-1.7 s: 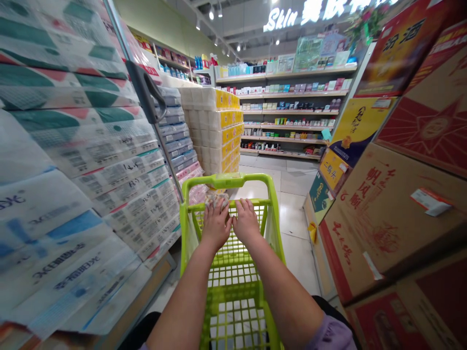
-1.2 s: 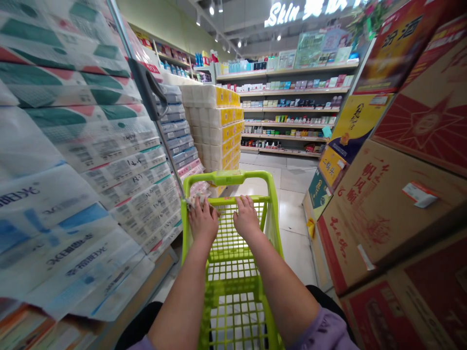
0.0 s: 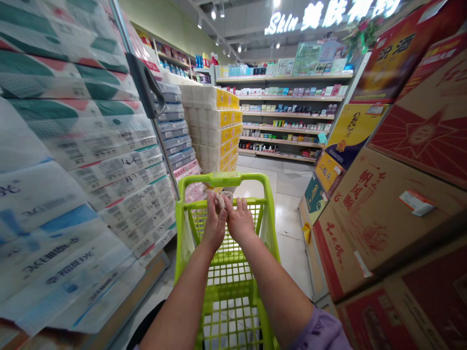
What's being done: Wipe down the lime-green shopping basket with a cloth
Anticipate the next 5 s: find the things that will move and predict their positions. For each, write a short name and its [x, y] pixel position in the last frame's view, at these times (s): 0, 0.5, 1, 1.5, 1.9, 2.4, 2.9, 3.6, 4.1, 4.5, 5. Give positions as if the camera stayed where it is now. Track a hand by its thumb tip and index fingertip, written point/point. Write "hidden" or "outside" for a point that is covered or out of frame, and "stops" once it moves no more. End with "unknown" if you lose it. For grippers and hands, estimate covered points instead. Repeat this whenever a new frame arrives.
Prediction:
patterned white cloth: [221, 200] [223, 197] [243, 199] [243, 199] [262, 197] [259, 197] [259, 197] [241, 201] [237, 199] stops
left hand: [223, 210]/[213, 194] [223, 214]/[221, 201] [217, 215]/[214, 204] [218, 216]/[215, 204] [218, 216]/[214, 204] [218, 216]/[215, 204] [218, 219]/[219, 213] [224, 225]/[222, 210] [226, 226]/[223, 211] [223, 222]/[223, 210] [226, 220]/[223, 210]
right hand: [230, 216]/[227, 198] [225, 215]/[222, 197] [244, 205]/[243, 195] [245, 205]/[240, 196] [252, 202]/[249, 196] [251, 205]/[245, 198] [252, 204]/[245, 198] [243, 209]/[241, 194] [238, 210]/[228, 200] [241, 209]/[233, 198] [239, 209]/[233, 198]

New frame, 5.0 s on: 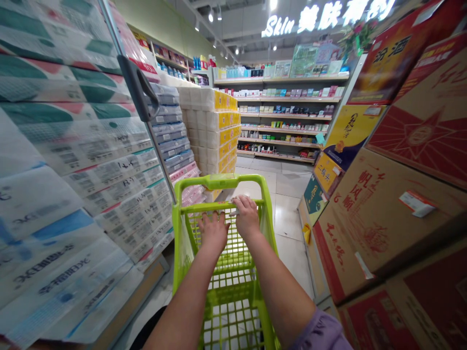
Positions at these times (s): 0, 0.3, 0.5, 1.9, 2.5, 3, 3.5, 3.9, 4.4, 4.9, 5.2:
patterned white cloth: [240, 200] [241, 201] [240, 200] [227, 214] [228, 217] [240, 220] [245, 227] [242, 250] [246, 267] [255, 269] [250, 267]
left hand: [226, 223]/[223, 213] [228, 221]/[222, 214] [227, 220]/[222, 216] [218, 220]/[221, 218] [220, 273]/[220, 253] [234, 295]/[227, 292] [239, 305]/[236, 295] [236, 305]/[234, 294] [231, 306]/[230, 290] [234, 304]/[232, 291] [233, 300]/[231, 288]
right hand: [239, 212]/[232, 201] [239, 212]/[232, 201] [238, 212]/[232, 201] [222, 237]/[220, 221] [223, 240]/[223, 227] [233, 249]/[232, 233] [243, 245]/[244, 239] [238, 268]/[235, 251] [249, 289]/[246, 263] [259, 287]/[251, 264] [256, 287]/[246, 268]

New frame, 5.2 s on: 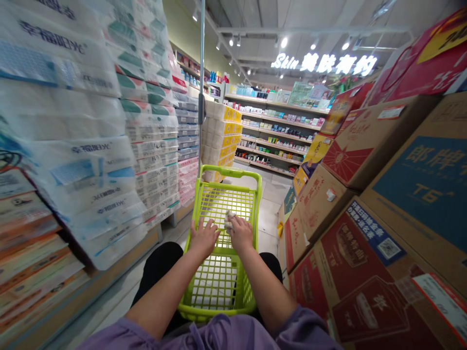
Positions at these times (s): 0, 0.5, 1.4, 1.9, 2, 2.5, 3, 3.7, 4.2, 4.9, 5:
patterned white cloth: [231, 219] [230, 221] [224, 236] [226, 231] [223, 232] [224, 225] [227, 202] [231, 207] [222, 210] [231, 209] [230, 210]
right hand: [232, 229]/[228, 219] [231, 230]/[227, 221] [224, 240]/[223, 237] [227, 235]/[224, 230] [222, 238]/[219, 230] [232, 230]/[222, 218] [230, 211]/[224, 204] [236, 217]/[228, 207] [228, 221]/[218, 214] [235, 213]/[235, 201] [233, 213]/[236, 202]

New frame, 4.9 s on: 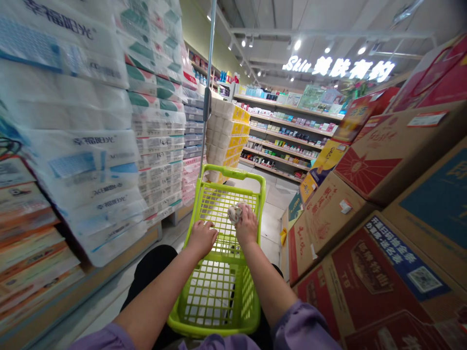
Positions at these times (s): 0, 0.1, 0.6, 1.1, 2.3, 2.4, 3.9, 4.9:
patterned white cloth: [236, 214] [234, 215] [232, 213] [232, 217] [235, 229] [235, 229] [228, 233] [229, 224]
right hand: [240, 218]/[241, 206] [237, 218]/[241, 207] [230, 223]/[231, 212] [236, 220]/[237, 214] [247, 212]/[244, 207] [246, 211]/[244, 207] [229, 210]/[229, 215] [228, 219]/[228, 213]

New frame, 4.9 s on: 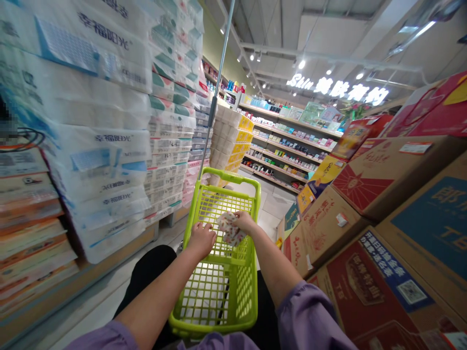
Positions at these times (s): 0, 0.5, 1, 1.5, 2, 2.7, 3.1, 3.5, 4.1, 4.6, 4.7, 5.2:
patterned white cloth: [231, 228] [238, 233] [236, 228] [228, 223] [230, 222] [229, 216] [214, 204] [221, 223] [216, 229] [215, 229] [219, 233] [224, 237]
left hand: [215, 235]/[214, 238] [215, 235]/[214, 239] [215, 235]/[214, 239] [214, 236]/[214, 239] [217, 232]/[212, 235] [226, 220]/[234, 214] [211, 211]/[215, 202] [217, 229]/[226, 222] [211, 237]/[220, 228] [213, 239]/[221, 230] [219, 244]/[226, 234] [222, 248]/[232, 236]
right hand: [230, 223]/[230, 217] [249, 233]/[244, 234] [241, 232]/[230, 222] [213, 245]/[221, 223] [222, 263]/[217, 231] [222, 252]/[216, 239] [231, 262]/[227, 233] [232, 256]/[227, 233] [235, 258]/[230, 234] stops

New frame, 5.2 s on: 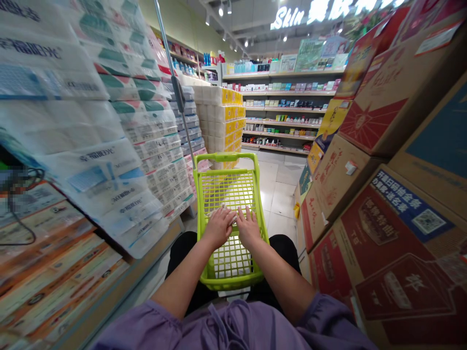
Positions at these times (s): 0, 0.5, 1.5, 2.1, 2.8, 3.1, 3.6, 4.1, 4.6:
patterned white cloth: [227, 215] [221, 213] [216, 213] [221, 217] [218, 215] [225, 217] [222, 215] [225, 215] [213, 213]
left hand: [228, 225]/[235, 213] [223, 221]/[228, 211] [220, 220]/[221, 206] [232, 223]/[233, 215] [220, 221]/[222, 208] [226, 225]/[233, 214] [221, 222]/[224, 207] [222, 224]/[231, 210] [216, 220]/[220, 207]

